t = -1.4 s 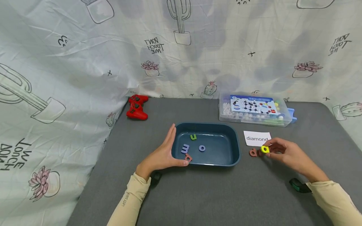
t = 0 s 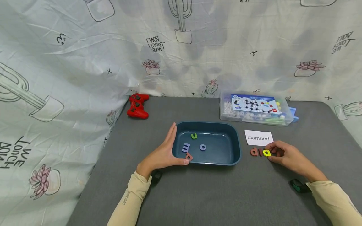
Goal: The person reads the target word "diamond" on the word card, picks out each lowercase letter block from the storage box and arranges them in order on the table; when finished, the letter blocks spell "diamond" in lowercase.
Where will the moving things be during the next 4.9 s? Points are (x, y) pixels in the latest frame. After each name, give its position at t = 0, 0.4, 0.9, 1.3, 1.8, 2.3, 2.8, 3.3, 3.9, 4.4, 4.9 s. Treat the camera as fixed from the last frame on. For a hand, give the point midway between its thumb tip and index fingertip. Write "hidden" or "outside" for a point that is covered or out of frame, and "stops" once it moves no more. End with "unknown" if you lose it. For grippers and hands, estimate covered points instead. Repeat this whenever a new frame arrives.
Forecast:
right hand: (267, 155) (267, 154) (267, 141) (258, 128) (231, 120) (208, 120) (193, 126) (184, 141) (181, 152) (179, 152) (183, 147)

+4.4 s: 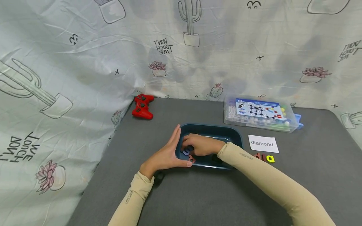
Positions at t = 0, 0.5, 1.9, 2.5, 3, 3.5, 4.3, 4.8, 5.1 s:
purple letter m block: (187, 151) (193, 146) (210, 139) (217, 140) (233, 140) (252, 142) (278, 149) (284, 154) (285, 157)
right hand: (183, 154) (187, 149) (204, 143) (214, 142) (231, 142) (250, 143) (276, 150) (282, 155) (283, 158)

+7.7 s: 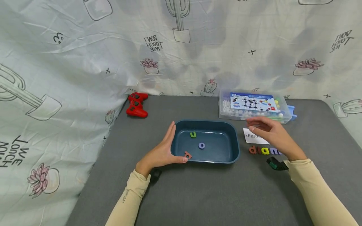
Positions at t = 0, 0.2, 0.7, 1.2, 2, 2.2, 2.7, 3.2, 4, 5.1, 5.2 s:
purple letter o block: (201, 146) (201, 146) (201, 146) (201, 146) (201, 146) (201, 146) (201, 145) (200, 143) (206, 136) (239, 134) (242, 134)
right hand: (248, 125) (235, 122) (216, 118) (200, 123) (193, 141) (194, 144) (197, 148) (196, 147) (202, 139) (236, 136) (239, 136)

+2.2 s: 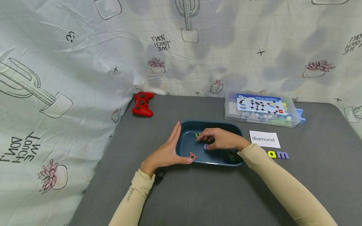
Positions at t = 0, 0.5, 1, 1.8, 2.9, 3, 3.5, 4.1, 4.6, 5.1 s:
purple letter o block: (206, 147) (206, 146) (205, 144) (212, 137) (246, 136) (249, 136) (269, 142) (292, 148) (295, 153) (294, 155)
right hand: (200, 145) (202, 148) (202, 147) (208, 140) (243, 138) (246, 138) (266, 144) (288, 149) (293, 155) (291, 156)

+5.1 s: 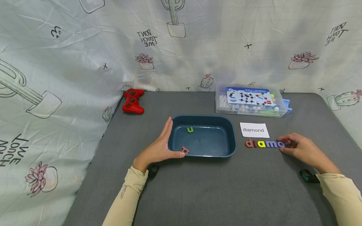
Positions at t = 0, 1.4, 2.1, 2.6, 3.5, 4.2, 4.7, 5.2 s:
right hand: (279, 145) (269, 123) (233, 114) (209, 111) (187, 121) (183, 132) (186, 137) (184, 138)

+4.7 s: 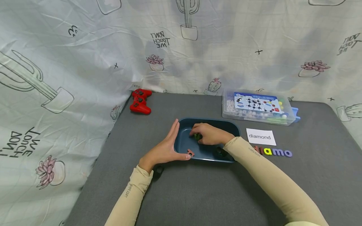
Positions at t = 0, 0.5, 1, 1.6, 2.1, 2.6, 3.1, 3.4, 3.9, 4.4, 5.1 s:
green letter n block: (197, 136) (194, 138) (197, 131) (211, 128) (232, 126) (260, 129) (276, 135) (285, 137) (292, 141) (297, 145) (299, 150)
right hand: (192, 140) (191, 140) (195, 133) (208, 127) (230, 127) (257, 130) (274, 135) (282, 138) (289, 142) (294, 145) (298, 151)

